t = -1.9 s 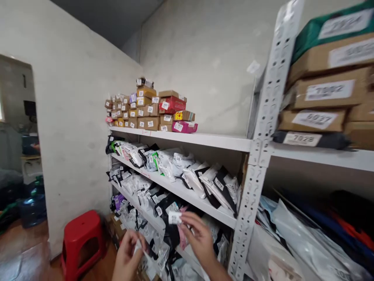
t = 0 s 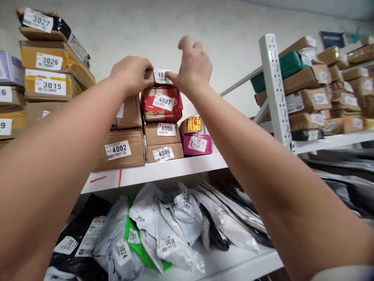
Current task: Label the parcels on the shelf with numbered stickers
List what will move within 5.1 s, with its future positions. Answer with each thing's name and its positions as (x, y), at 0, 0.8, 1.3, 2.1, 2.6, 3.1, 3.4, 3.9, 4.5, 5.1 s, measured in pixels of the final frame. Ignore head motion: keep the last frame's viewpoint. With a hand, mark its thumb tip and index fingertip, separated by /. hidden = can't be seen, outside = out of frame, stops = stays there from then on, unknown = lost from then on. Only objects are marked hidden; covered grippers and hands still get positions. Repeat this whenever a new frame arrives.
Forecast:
white sticker numbered 4011: hidden hidden hidden hidden (166, 198) (191, 203) (192, 192) (210, 193) (209, 190) (201, 172)
white sticker numbered 4012: hidden hidden hidden hidden (173, 212) (202, 227) (200, 210) (217, 213) (217, 211) (210, 189)
left hand: (154, 84)/(143, 72) (157, 87)/(142, 74) (162, 117)/(159, 109) (172, 193)/(178, 191) (157, 170)/(164, 172) (198, 204)/(187, 188) (169, 158)/(171, 160) (111, 79)/(105, 88) (210, 197)/(201, 164) (199, 180)/(192, 198)
right hand: (163, 74)/(173, 54) (168, 124)/(165, 125) (162, 157)/(162, 141) (164, 146)/(170, 126) (173, 230)/(173, 210) (196, 193)/(196, 187) (197, 192)/(196, 186) (212, 193)/(211, 187) (213, 191)/(210, 185) (207, 163)/(206, 164)

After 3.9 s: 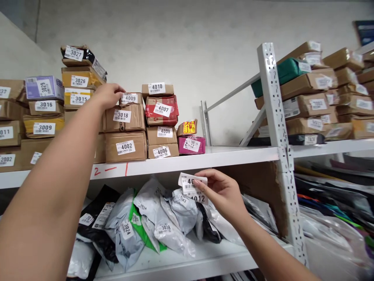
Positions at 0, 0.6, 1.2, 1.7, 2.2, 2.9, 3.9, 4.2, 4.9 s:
white sticker numbered 4011: (192, 183) (193, 181) (190, 167) (194, 143) (190, 144) (193, 143) stops
white sticker numbered 4012: (196, 197) (197, 197) (195, 181) (198, 199) (193, 189) (198, 177) (216, 169) (258, 151) (265, 191)
small brown parcel with yellow and red tape: (188, 128) (188, 128) (188, 128) (188, 128) (188, 128) (188, 128) (188, 128) (218, 141) (221, 158)
left hand: (123, 91)/(119, 98) (193, 185)/(189, 160) (187, 173)/(181, 188) (187, 196)/(182, 212) (182, 186)/(179, 202) (197, 175)/(191, 160) (220, 162)/(209, 167) (222, 148)/(215, 146) (213, 178)/(241, 173)
right hand: (194, 182)/(195, 179) (195, 181)/(195, 177) (194, 160)/(194, 161) (193, 143)/(195, 140) (191, 143)/(197, 136) (196, 167)/(197, 167) (221, 165)/(221, 167) (265, 151)/(263, 154) (276, 188)/(273, 191)

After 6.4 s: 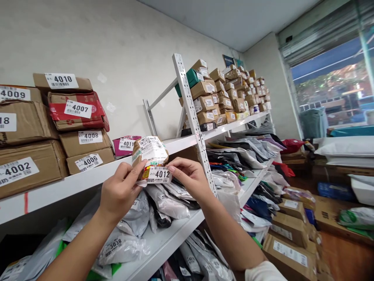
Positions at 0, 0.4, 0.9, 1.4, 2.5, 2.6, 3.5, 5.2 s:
white sticker numbered 4012: (159, 174) (154, 173) (154, 172) hidden (160, 182) (157, 178) (135, 127) (127, 128)
small brown parcel with yellow and red tape: (150, 157) (150, 157) (147, 157) (149, 168) (152, 169) (154, 171) (129, 129) (124, 130)
left hand: (141, 175)/(144, 161) (140, 173)/(145, 160) (137, 175)/(141, 162) (131, 195)/(142, 190) (145, 187)/(149, 172) (149, 184)/(147, 166) (131, 225)/(147, 212) (138, 162)/(129, 146)
right hand: (168, 169)/(166, 169) (159, 172)/(160, 169) (156, 172)/(156, 168) (154, 196)/(182, 178) (175, 176)/(167, 158) (174, 168)/(167, 155) (133, 136)/(135, 118) (123, 142)/(132, 139)

